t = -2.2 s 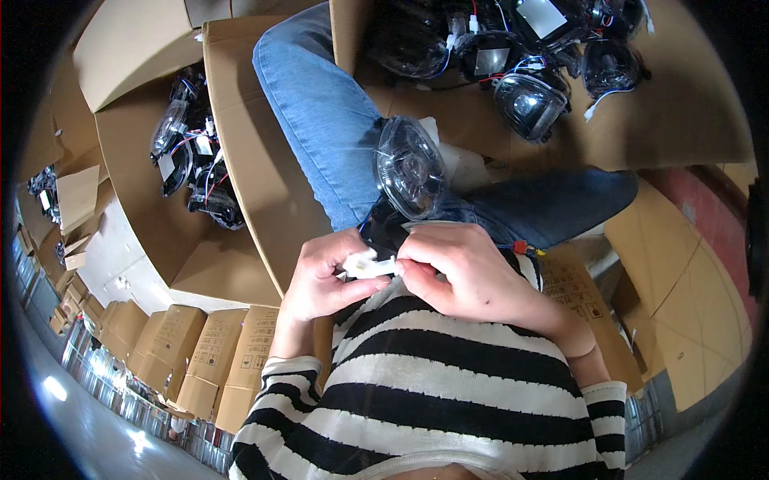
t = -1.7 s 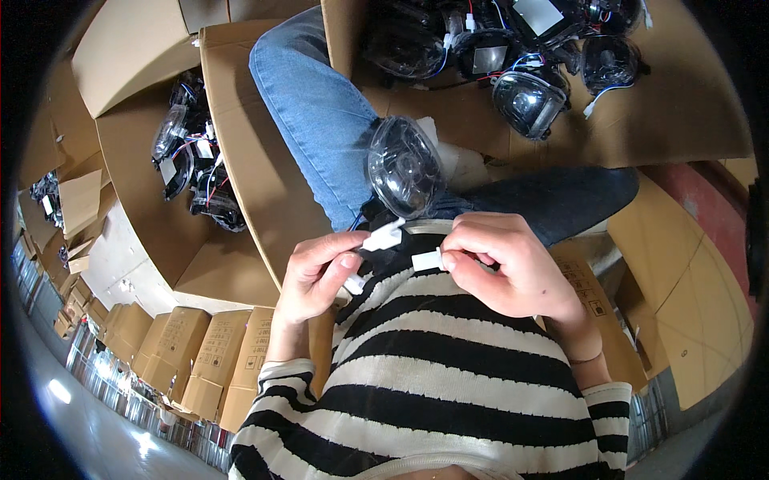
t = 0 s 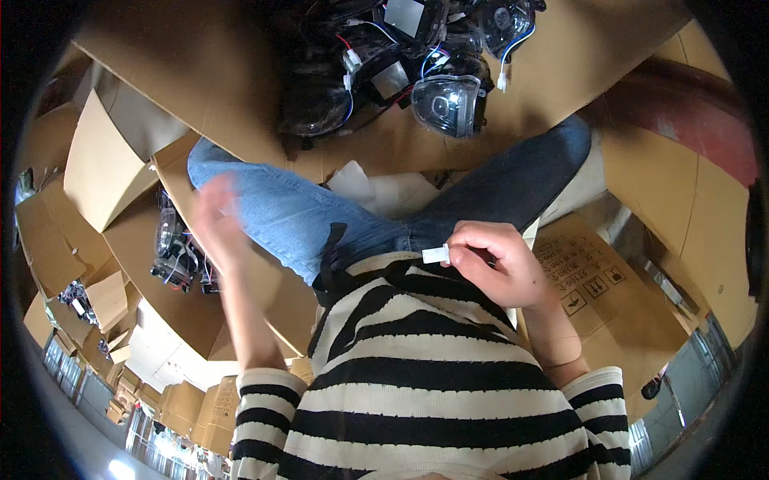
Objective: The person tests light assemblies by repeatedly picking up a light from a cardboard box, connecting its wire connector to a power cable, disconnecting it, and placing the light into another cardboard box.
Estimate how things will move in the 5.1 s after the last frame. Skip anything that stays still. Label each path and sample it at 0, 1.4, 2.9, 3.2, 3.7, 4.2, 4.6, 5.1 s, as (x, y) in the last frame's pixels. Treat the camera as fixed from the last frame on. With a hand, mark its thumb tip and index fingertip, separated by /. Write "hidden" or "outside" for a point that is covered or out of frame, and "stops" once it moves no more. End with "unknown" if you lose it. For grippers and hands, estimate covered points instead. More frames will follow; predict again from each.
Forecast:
power cable with white plug: (435, 254) (456, 205) (425, 270) (419, 238) (417, 220) (459, 236) (449, 233) (438, 259)
black light assembly with clear lens: (448, 104) (408, 145) (347, 177) (349, 151) (345, 162) (333, 166) (326, 171) (327, 183)
left hand: (215, 192)/(218, 182) (407, 117)/(382, 116) (396, 212)/(401, 165) (381, 210)/(388, 175) (389, 216)/(397, 169) (355, 230)/(365, 205) (331, 242)/(343, 234) (328, 254)/(347, 249)
right hand: (450, 258)/(449, 260) (474, 202)/(469, 210) (445, 275)/(451, 271) (441, 240)/(445, 242) (437, 229)/(442, 227) (479, 248)/(468, 239) (471, 228)/(469, 219) (458, 252)/(459, 253)

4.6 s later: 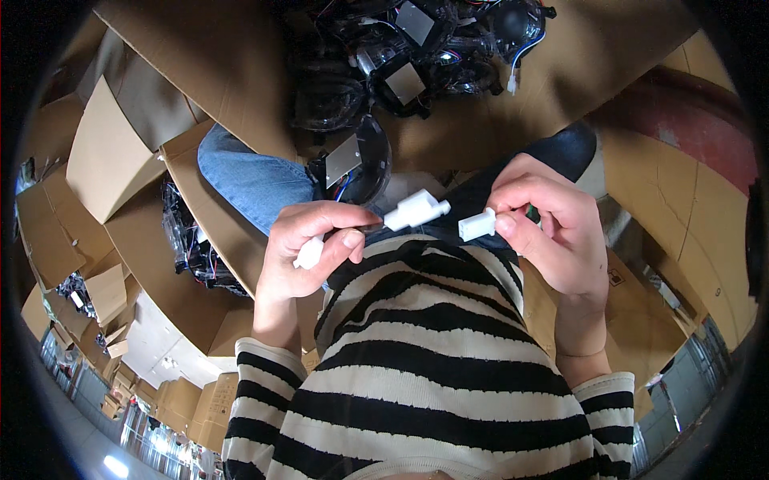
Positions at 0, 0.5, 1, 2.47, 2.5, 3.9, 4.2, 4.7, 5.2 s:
power cable with white plug: (477, 226) (466, 250) (458, 245) (493, 242) (487, 245) (472, 229) (457, 252) (402, 300) (358, 305)
black light assembly with clear lens: (357, 162) (357, 174) (357, 170) (147, 255) (152, 252) hidden hidden hidden hidden
black light assembly with clear lens: (402, 84) (402, 84) (402, 84) (402, 84) (402, 84) (387, 137) (341, 186) (311, 190) (292, 199)
left hand: (358, 233)/(370, 225) (355, 245)/(373, 240) (354, 238)/(372, 237) (90, 320)/(97, 317) (92, 313)/(101, 310) (347, 104)/(357, 97) (289, 158)/(292, 158) (237, 253)/(259, 211) (262, 278)/(285, 253)
right hand: (498, 221)/(496, 213) (485, 244)/(486, 245) (478, 240)/(481, 242) (506, 243)/(508, 244) (501, 247)/(503, 247) (489, 228)/(492, 228) (472, 251)/(476, 248) (420, 294)/(422, 291) (377, 303)/(379, 296)

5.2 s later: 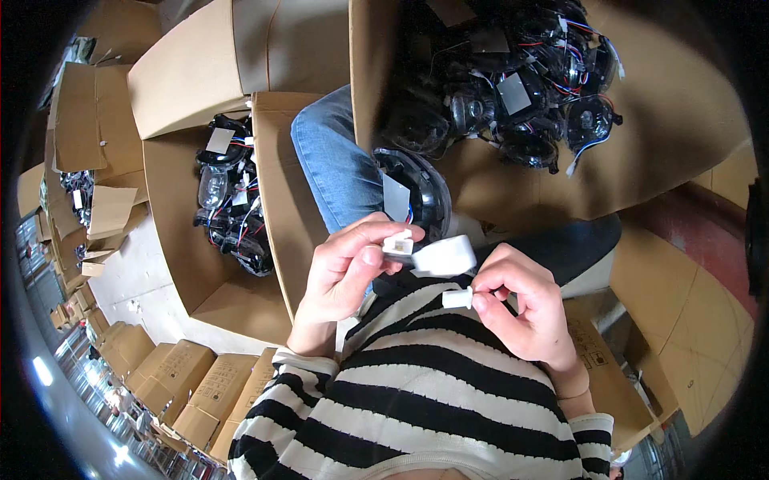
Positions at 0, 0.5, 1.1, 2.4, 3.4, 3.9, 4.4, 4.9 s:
power cable with white plug: (457, 299) (461, 292) (460, 270) (502, 311) (510, 266) (510, 229) (475, 316) (481, 298)
black light assembly with clear lens: (411, 196) (445, 207) (435, 190) (476, 203) (491, 213) (503, 217) (193, 202) (248, 171)
left hand: (379, 250)/(407, 236) (410, 270)/(422, 244) (424, 265)/(438, 254) (415, 294)/(427, 287) (426, 243)/(437, 240) (417, 223)/(426, 213) (97, 231)/(97, 226) (455, 192)/(461, 164)
right hand: (473, 301)/(480, 294) (479, 298)/(482, 287) (476, 280)/(489, 271) (519, 320)/(526, 315) (531, 267)/(534, 268) (529, 242)/(529, 242) (490, 318)/(492, 317) (495, 303)/(497, 301)

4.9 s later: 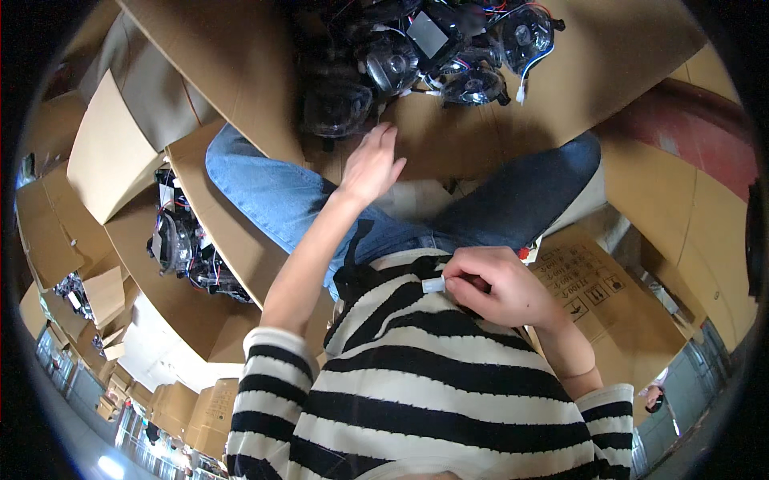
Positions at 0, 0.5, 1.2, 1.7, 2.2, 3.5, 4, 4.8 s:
power cable with white plug: (434, 286) (444, 266) (435, 270) (429, 272) (394, 228) (414, 187) (448, 226) (421, 235)
black light assembly with clear lens: (335, 106) (331, 112) (329, 115) (333, 110) (341, 119) (337, 121) (342, 136) (346, 140)
left hand: (394, 161)/(390, 130) (380, 137)/(376, 133) (362, 167)/(360, 160) (350, 154)/(346, 153) (377, 172)/(372, 170) (380, 166)/(379, 158) (364, 206)/(373, 199) (372, 222)/(378, 229)
right hand: (451, 287)/(454, 283) (462, 271)/(461, 266) unknown

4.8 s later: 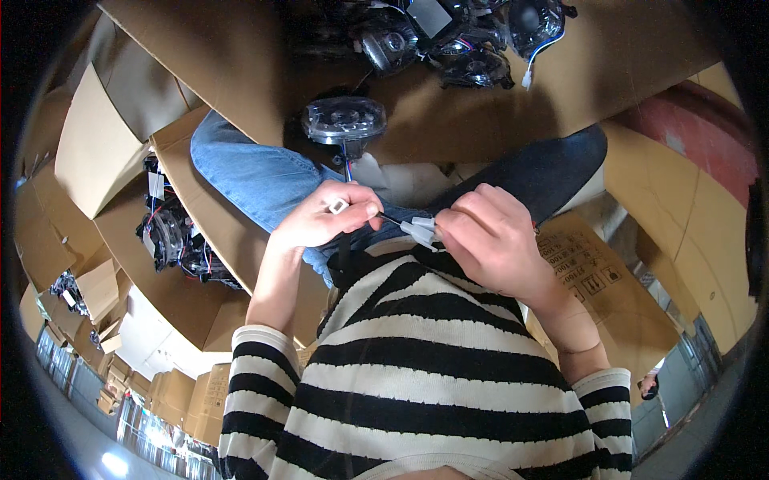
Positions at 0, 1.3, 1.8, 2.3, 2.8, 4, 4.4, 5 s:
power cable with white plug: (424, 226) (472, 200) (460, 209) (449, 200) (462, 195) (342, 300) (284, 290) (283, 269)
black light assembly with clear lens: (344, 120) (336, 113) (273, 136) (172, 228) stops
black light assembly with clear lens: hidden hidden hidden (345, 92) (350, 98) (259, 187) (269, 193) (257, 199)
left hand: (371, 209)/(377, 216) (295, 92)/(318, 95) (67, 290)/(80, 257) (126, 229)/(118, 223) (356, 76)/(341, 75) (236, 251)/(229, 219) (276, 263)/(262, 233) (277, 260)/(260, 229)
right hand: (449, 230)/(450, 223) (485, 205)/(491, 202) (482, 210)/(487, 208) (467, 204)/(474, 201) (473, 203)/(478, 198) (364, 297)/(364, 292) (302, 287)/(305, 281) (302, 266)/(301, 259)

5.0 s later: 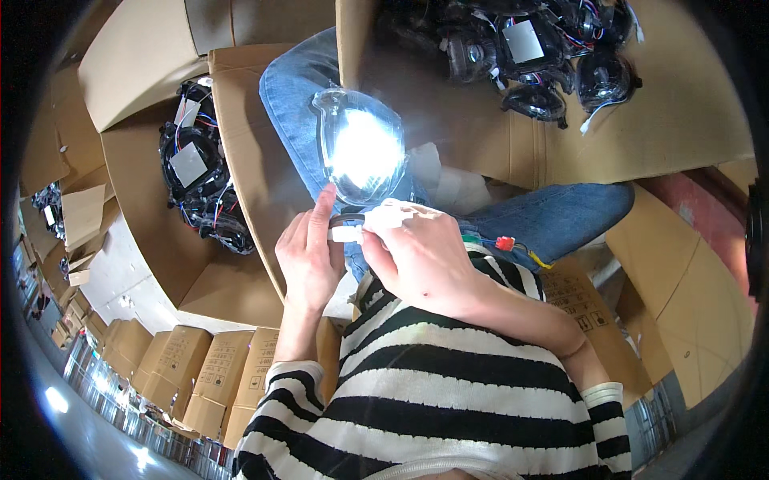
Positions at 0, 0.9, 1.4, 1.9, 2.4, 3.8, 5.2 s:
power cable with white plug: (348, 234) (424, 249) (425, 266) (434, 245) (516, 351) (584, 308) (467, 254)
black light assembly with clear lens: (361, 146) (369, 145) (385, 141) (401, 135) (444, 150) hidden hidden
left hand: (328, 224)/(326, 184) (343, 260)/(357, 251) (347, 278)/(349, 281) (365, 271)/(364, 277) (340, 283)/(339, 280) unknown
right hand: (371, 235)/(374, 228) (446, 248)/(448, 243) (446, 264)/(449, 262) (453, 246)/(464, 244) (536, 347)/(545, 340) (595, 313)/(590, 307) (476, 268)/(473, 263)

